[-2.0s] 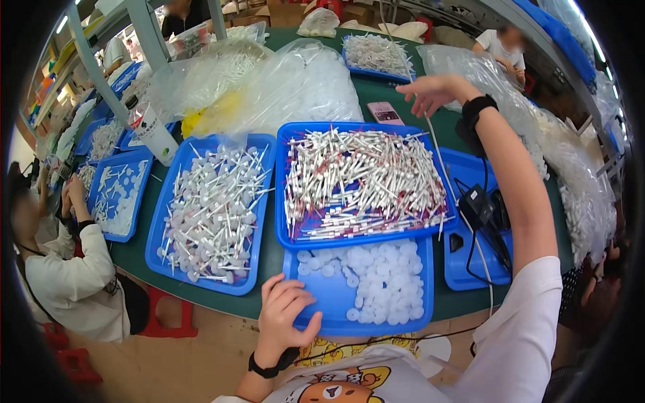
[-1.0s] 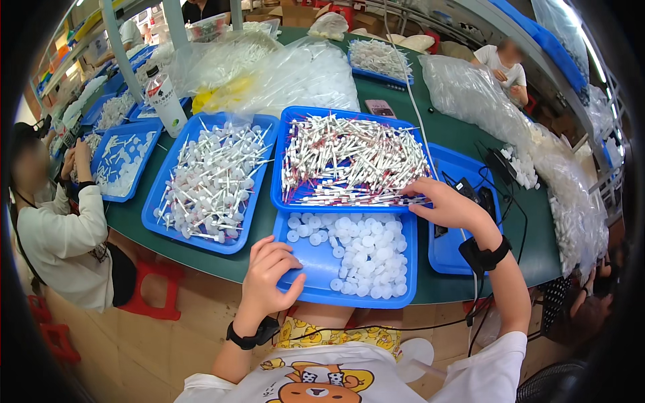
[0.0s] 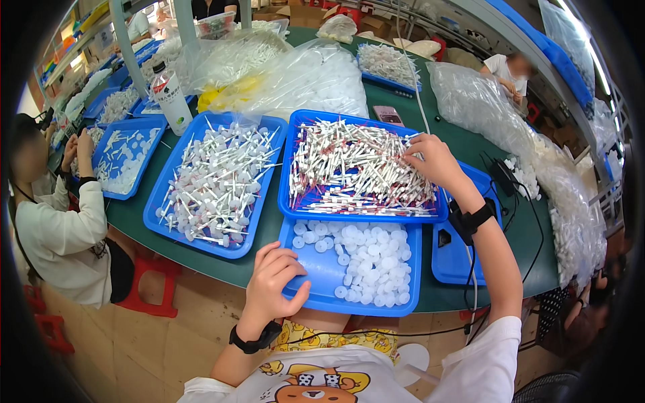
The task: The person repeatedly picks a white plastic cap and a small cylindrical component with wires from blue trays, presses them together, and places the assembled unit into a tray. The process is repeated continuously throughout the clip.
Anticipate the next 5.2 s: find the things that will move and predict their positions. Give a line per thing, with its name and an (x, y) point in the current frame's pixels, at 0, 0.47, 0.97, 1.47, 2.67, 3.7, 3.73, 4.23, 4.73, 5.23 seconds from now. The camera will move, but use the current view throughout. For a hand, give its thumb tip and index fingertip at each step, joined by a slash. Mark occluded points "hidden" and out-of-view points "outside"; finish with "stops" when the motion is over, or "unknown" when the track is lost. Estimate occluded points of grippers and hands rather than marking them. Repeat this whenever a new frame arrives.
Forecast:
white cylindrical component with red wires: hidden (429, 132) (375, 325) (367, 355) (403, 337) (387, 334) (387, 334) (382, 336) (378, 341) (355, 320)
round white plastic cap: hidden hidden hidden hidden (331, 289) (365, 322) (365, 321) (370, 326) (371, 340) (335, 314)
right hand: (407, 159)/(407, 155) (431, 122)/(431, 122) (374, 330)/(380, 323) (362, 359)/(367, 349) (395, 339)/(403, 329) (381, 339)/(394, 328) (382, 339)/(394, 327) (387, 349)/(393, 327) (371, 345)/(380, 338) (360, 337)/(369, 316)

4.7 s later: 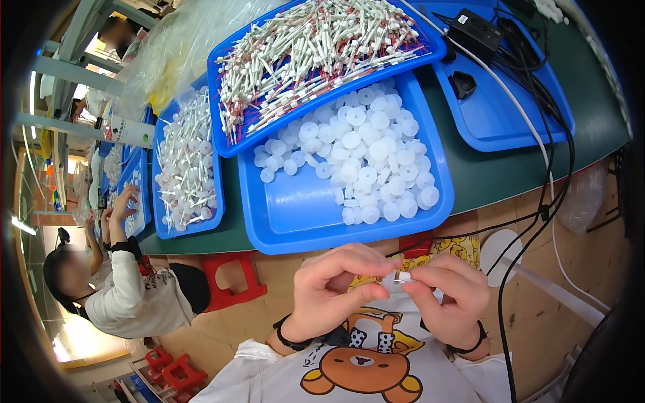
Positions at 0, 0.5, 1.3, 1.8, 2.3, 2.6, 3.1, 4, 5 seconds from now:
white cylindrical component with red wires: (405, 278) (358, 255) hidden hidden hidden hidden hidden hidden hidden
round white plastic cap: (388, 282) (326, 255) hidden hidden hidden hidden hidden hidden hidden
white cylindrical component with red wires: hidden hidden hidden hidden hidden (392, 174) (418, 282) (430, 233) (392, 290)
round white plastic cap: hidden hidden hidden hidden (308, 195) (312, 230) (340, 261) (356, 270) (359, 267)
left hand: (387, 295)/(386, 268) (320, 266)/(308, 245) (357, 213)/(337, 202) (342, 212)/(335, 191) (308, 204)/(304, 180) (304, 240)/(304, 214) (326, 271)/(323, 246) (342, 280)/(354, 256) (351, 280)/(353, 252)
right hand: (397, 285)/(405, 273) (376, 277)/(377, 245) (436, 222)/(436, 217) (404, 50)/(400, 46) (392, 37)/(389, 29) (380, 162)/(363, 154) (400, 292)/(415, 261) (416, 245)/(418, 220) (371, 284)/(370, 271)

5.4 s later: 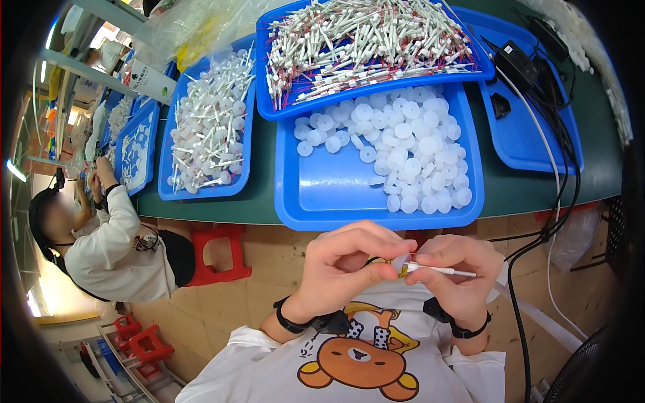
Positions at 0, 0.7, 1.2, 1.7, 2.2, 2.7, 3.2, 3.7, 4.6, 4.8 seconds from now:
white cylindrical component with red wires: (438, 269) (365, 212) hidden hidden hidden hidden hidden hidden hidden hidden
round white plastic cap: (399, 263) (336, 210) hidden hidden hidden hidden hidden hidden hidden hidden
white cylindrical component with red wires: hidden hidden hidden hidden hidden (364, 104) (410, 228) (420, 248) (413, 262) (411, 263)
round white plastic cap: hidden hidden hidden hidden (369, 184) (339, 175) (349, 233) (374, 238) (398, 256) (397, 262)
left hand: (392, 279)/(401, 250) (326, 213)/(324, 192) (221, 133)/(208, 110) (380, 195)/(375, 174) (374, 191)/(360, 180) (347, 190)/(336, 160) (343, 260)/(346, 214) (369, 260)/(375, 219) (391, 276)/(400, 240) (391, 273)/(399, 245)
right hand: (406, 275)/(415, 261) (400, 258)/(416, 226) (414, 253)/(411, 241) (457, 170)/(458, 164) (384, 76)/(380, 68) (396, 114)/(379, 95) (426, 233)/(417, 212) (446, 267)/(432, 241) (416, 270)/(426, 253) (411, 271)/(416, 256)

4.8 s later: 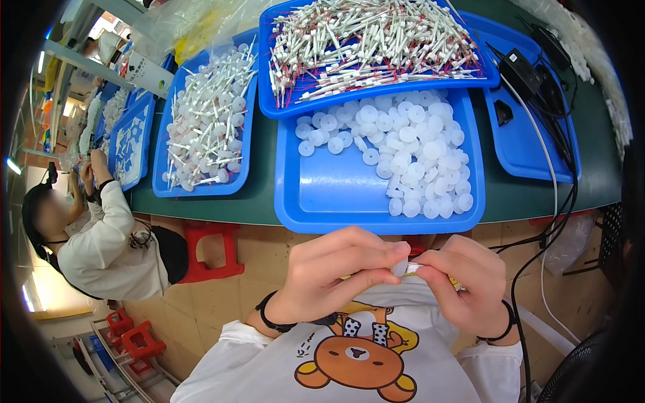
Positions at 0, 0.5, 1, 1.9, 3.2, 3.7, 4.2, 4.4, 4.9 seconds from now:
white cylindrical component with red wires: (413, 268) (372, 247) hidden hidden hidden hidden hidden hidden hidden
round white plastic cap: (399, 267) (344, 258) hidden hidden hidden hidden hidden hidden hidden
white cylindrical component with red wires: hidden hidden hidden hidden (456, 225) (409, 240) (407, 242) (404, 243) (273, 145)
round white plastic cap: hidden hidden hidden hidden (380, 231) (384, 242) (385, 244) (386, 247) (248, 157)
left hand: (392, 278)/(402, 250) (336, 261)/(333, 239) (256, 146)/(246, 118) (332, 169)/(338, 159) (375, 256)/(375, 212) (383, 261)/(386, 224) (379, 255)/(391, 228) (378, 256)/(390, 227) (249, 173)/(242, 144)
right hand: (412, 276)/(418, 262) (397, 274)/(396, 231) (413, 261)/(406, 237) (412, 43)/(406, 38) (435, 235)/(454, 211) (419, 246)/(422, 232) (415, 250)/(409, 241) (412, 245)/(403, 243) (409, 237)/(397, 213)

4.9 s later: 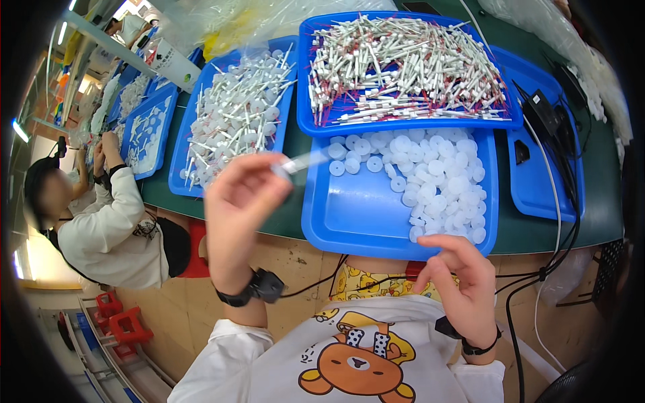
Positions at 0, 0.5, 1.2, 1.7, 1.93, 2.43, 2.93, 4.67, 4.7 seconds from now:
white cylindrical component with red wires: hidden hidden hidden hidden hidden (432, 249) (418, 261) hidden hidden
round white plastic cap: hidden hidden hidden (374, 190) (383, 187) (388, 235) (396, 253) hidden hidden
left hand: (281, 185)/(276, 155) (338, 192)/(341, 167) (388, 196)/(388, 181) (377, 198)/(377, 184) (380, 200)/(384, 179) (392, 253)/(386, 216) (396, 272)/(396, 237) (386, 206)/(395, 174) (390, 209)/(400, 178)
right hand: (426, 263)/(417, 239) (416, 274)/(406, 267) (463, 122)/(464, 118) (452, 107)/(456, 104) (483, 110)/(484, 104) (447, 270)/(443, 244) (438, 283)/(429, 261) (466, 102)/(465, 97) (463, 96)/(462, 92)

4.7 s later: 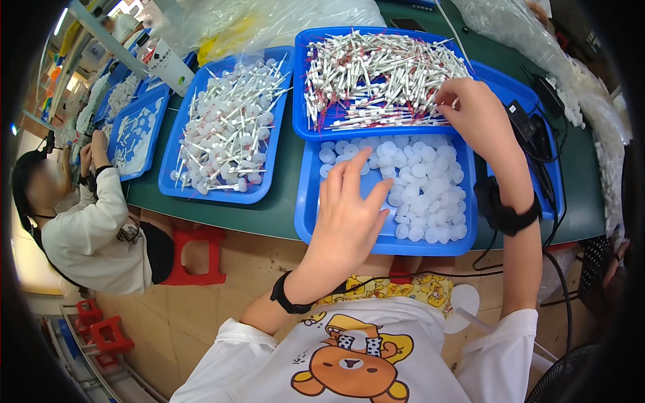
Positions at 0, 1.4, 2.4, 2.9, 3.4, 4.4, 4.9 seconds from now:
white cylindrical component with red wires: hidden (466, 261) (458, 254) (409, 248) (403, 268) hidden hidden
round white plastic cap: hidden (383, 235) (391, 242) (397, 248) (393, 271) hidden hidden
left hand: (376, 210)/(384, 181) (377, 245)/(370, 234) (385, 247)/(395, 228) (398, 271)/(400, 234) (388, 284)/(390, 263) (379, 207)/(379, 181) (381, 207)/(376, 188)
right hand: (442, 108)/(442, 104) (443, 267)/(476, 252) (433, 267)/(455, 253) (420, 263)/(417, 236) (399, 275)/(390, 271) (426, 104)/(426, 96) (389, 61)/(386, 56)

